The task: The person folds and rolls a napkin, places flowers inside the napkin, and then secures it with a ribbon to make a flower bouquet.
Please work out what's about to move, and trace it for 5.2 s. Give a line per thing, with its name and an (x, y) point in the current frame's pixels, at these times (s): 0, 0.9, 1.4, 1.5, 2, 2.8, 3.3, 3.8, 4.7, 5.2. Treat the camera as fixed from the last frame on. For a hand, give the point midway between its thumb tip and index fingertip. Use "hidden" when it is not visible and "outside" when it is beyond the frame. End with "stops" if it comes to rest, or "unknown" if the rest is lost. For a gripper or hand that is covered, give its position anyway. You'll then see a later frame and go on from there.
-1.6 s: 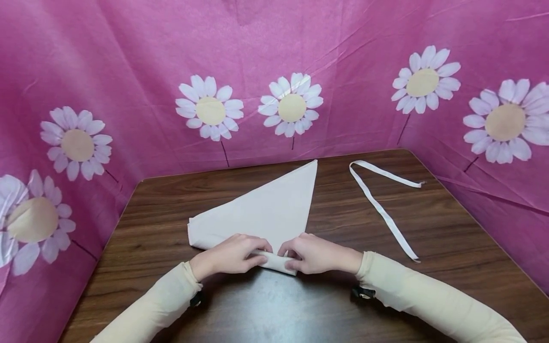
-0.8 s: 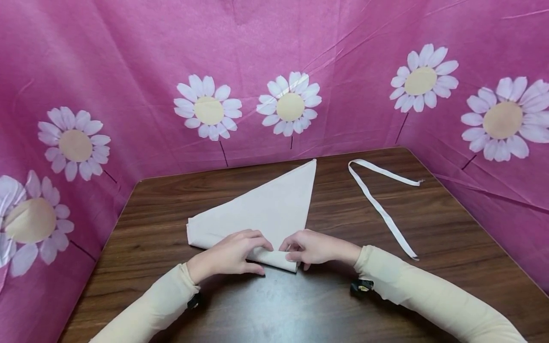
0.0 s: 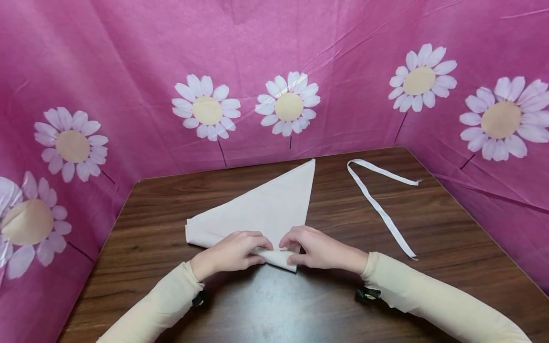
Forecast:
right hand: (290, 258) (290, 258) (292, 250) (292, 250) (297, 252) (300, 266) (301, 254) (300, 249) (305, 256) (304, 248)

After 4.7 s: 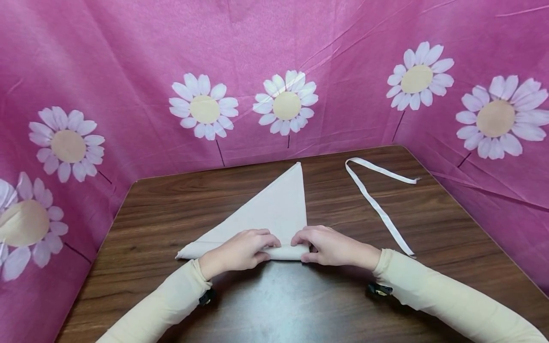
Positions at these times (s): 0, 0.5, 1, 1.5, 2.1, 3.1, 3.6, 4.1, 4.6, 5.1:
right hand: (303, 255) (303, 247) (305, 243) (305, 243) (303, 247) (304, 238) (306, 234) (306, 235) (304, 254) (304, 255)

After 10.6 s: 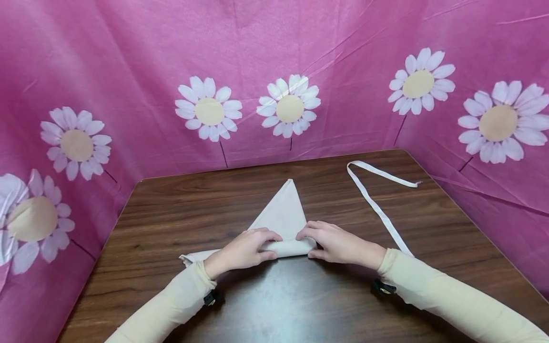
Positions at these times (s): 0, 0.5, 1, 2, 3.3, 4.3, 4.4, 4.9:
white cloth napkin: (274, 227) (275, 228) (278, 227) (279, 227) (279, 243) stops
right hand: (310, 250) (305, 246) (307, 239) (309, 251) (306, 243) (307, 245) (307, 245) (304, 255)

